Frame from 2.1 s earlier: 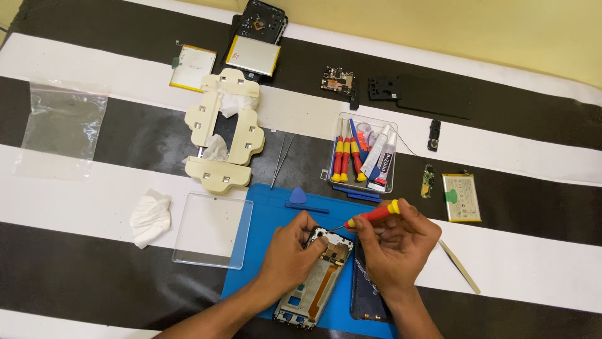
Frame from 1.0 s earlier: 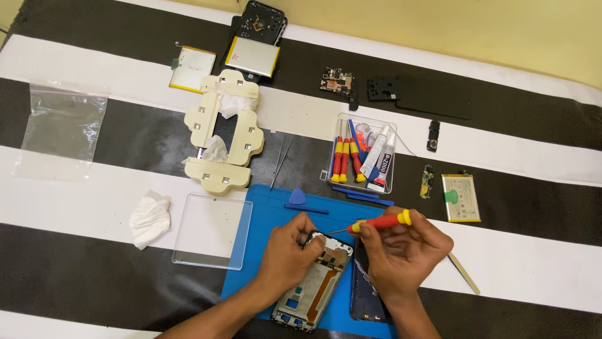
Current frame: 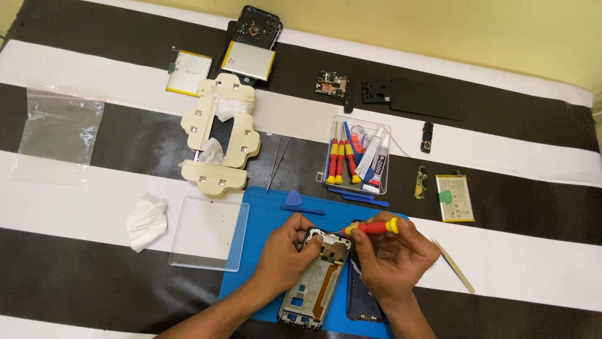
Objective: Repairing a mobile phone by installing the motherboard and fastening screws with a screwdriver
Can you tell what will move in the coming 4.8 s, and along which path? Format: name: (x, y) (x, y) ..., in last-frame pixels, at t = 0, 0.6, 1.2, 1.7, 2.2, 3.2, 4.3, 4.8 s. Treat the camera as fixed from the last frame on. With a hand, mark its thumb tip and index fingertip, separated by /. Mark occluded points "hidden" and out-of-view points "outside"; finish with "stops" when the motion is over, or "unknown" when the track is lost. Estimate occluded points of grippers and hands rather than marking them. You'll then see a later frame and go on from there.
red and yellow screwdriver: (368, 228) (365, 231) (352, 238) (345, 240) (353, 237) (358, 235) (350, 241) (351, 238)
right hand: (356, 235)/(405, 223) (352, 238)/(392, 220) (344, 249)/(368, 238) (336, 248)/(355, 241) (357, 245)/(371, 234) (356, 254)/(381, 233) (352, 244)/(369, 239) (366, 235)/(346, 245)

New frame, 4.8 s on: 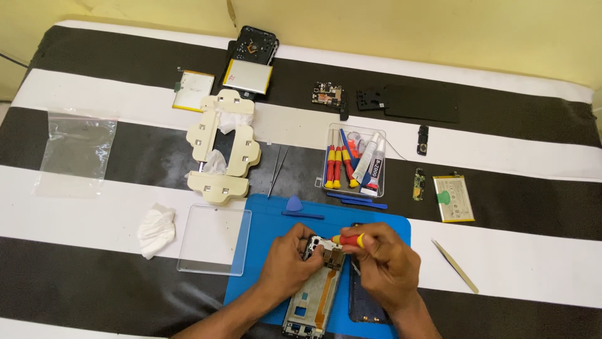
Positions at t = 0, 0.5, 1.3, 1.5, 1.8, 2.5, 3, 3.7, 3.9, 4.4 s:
red and yellow screwdriver: (348, 240) (346, 244) (404, 232) (380, 235) (355, 246) (356, 248) (362, 248) (419, 223) (433, 225) (440, 224)
opened phone chassis with orange flex cable: (314, 287) (313, 287) (315, 277) (313, 272) (311, 268) (309, 274) (312, 274) (308, 266) stops
left hand: (322, 247)/(314, 247) (323, 248)/(315, 247) (325, 243)/(318, 235) (318, 239)/(313, 232) (315, 237)/(307, 230) (321, 240)/(307, 236) (317, 242)/(311, 236) (310, 228)/(305, 222) (314, 228)/(309, 222) (311, 229)/(304, 222)
right hand: (362, 236)/(344, 247) (356, 244)/(353, 239) (413, 226)/(435, 219) (373, 235)/(367, 224) (339, 244)/(338, 230) (337, 243)/(333, 238) (341, 244)/(338, 246) (416, 223)/(433, 184) (435, 225)/(456, 205) (429, 232)/(458, 213)

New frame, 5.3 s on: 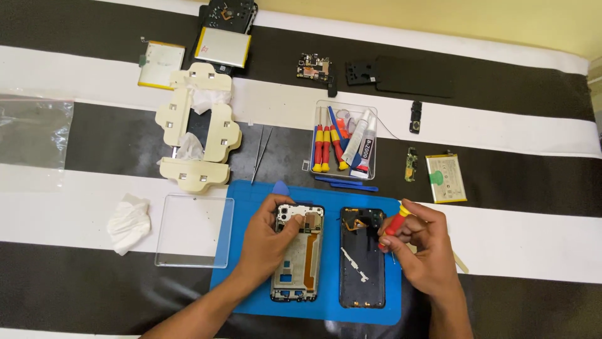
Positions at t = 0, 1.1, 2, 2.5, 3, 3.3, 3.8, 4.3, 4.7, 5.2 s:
red and yellow screwdriver: (394, 225) (373, 232) (383, 204) (379, 198) (375, 203) (370, 207) (366, 206) stops
left hand: (301, 215)/(297, 207) (301, 217)/(298, 209) (302, 222)/(303, 210) (306, 218)/(297, 212) (305, 215)/(290, 210) (303, 218)/(285, 218) (306, 219)/(293, 220) stops
right hand: (385, 240)/(404, 203) (362, 250)/(385, 218) (375, 211)/(420, 181) (375, 201)/(414, 181) (370, 207)/(414, 185) (364, 210)/(412, 192) (359, 208)/(406, 190) (359, 205)/(405, 188) stops

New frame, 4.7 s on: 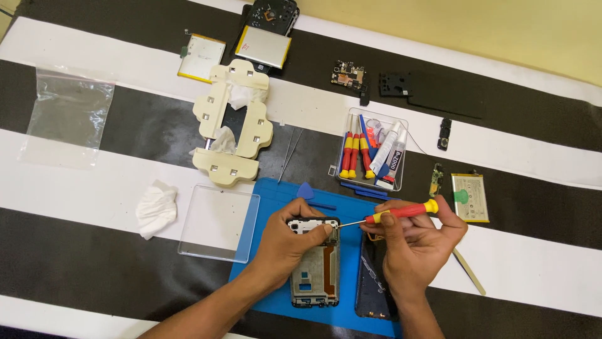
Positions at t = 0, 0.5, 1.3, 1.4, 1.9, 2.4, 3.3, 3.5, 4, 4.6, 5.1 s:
red and yellow screwdriver: (393, 215) (392, 214) (394, 215) (394, 215) (396, 216) (396, 217) (397, 224) (394, 230) (389, 229) stops
right hand: (387, 215)/(435, 201) (386, 215)/(433, 200) (389, 216)/(437, 201) (389, 215)/(438, 203) (389, 217)/(440, 204) (389, 218)/(438, 208) (383, 227)/(440, 227) (377, 230)/(435, 229) (374, 234)/(441, 220) (371, 236)/(430, 229) (371, 234)/(433, 229)

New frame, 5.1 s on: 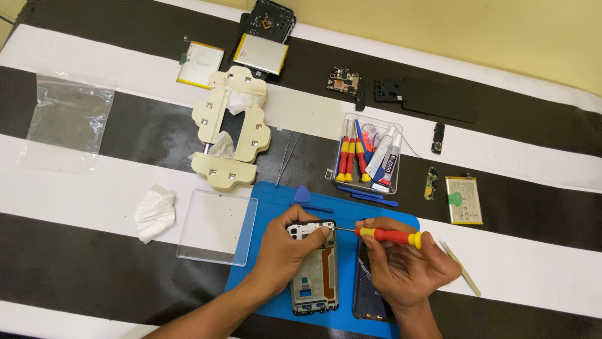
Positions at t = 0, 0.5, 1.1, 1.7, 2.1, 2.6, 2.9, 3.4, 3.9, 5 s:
red and yellow screwdriver: (383, 235) (366, 247) (364, 231) (367, 239) (369, 242) (368, 240) (368, 243) (368, 242) (369, 238) (368, 243)
right hand: (367, 236)/(426, 230) (353, 256)/(390, 249) (351, 241)/(370, 225) (368, 239)/(362, 235) (356, 252)/(392, 242) (352, 253)/(388, 235) (364, 245)/(362, 250) (370, 240)/(363, 250) (384, 237)/(379, 235) (362, 250)/(388, 247)

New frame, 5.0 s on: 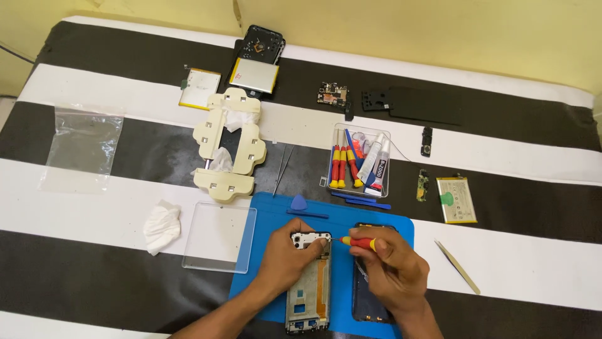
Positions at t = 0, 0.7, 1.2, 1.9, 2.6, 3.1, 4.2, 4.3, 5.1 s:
red and yellow screwdriver: (358, 243) (346, 309) (348, 274) (336, 281) (340, 281) (339, 279) (376, 233) (380, 236) (423, 217)
opened phone chassis with orange flex cable: (309, 282) (311, 255) (305, 229) (302, 226) (301, 228) (300, 227) (308, 273) (309, 273) (310, 277)
left hand: (325, 238)/(316, 240) (325, 269)/(321, 246) (316, 248)/(309, 243) (311, 247)/(307, 247) (309, 252)/(307, 255) (310, 249)/(307, 251) (324, 241)/(320, 224) (325, 242)/(321, 226) (329, 248)/(325, 235)
right hand: (355, 251)/(375, 245) (373, 305)/(370, 271) (357, 296)/(354, 267) (337, 289)/(333, 268) (334, 280)/(330, 276) (333, 280)/(335, 268) (373, 238)/(368, 221) (378, 239)/(370, 224) (425, 221)/(453, 189)

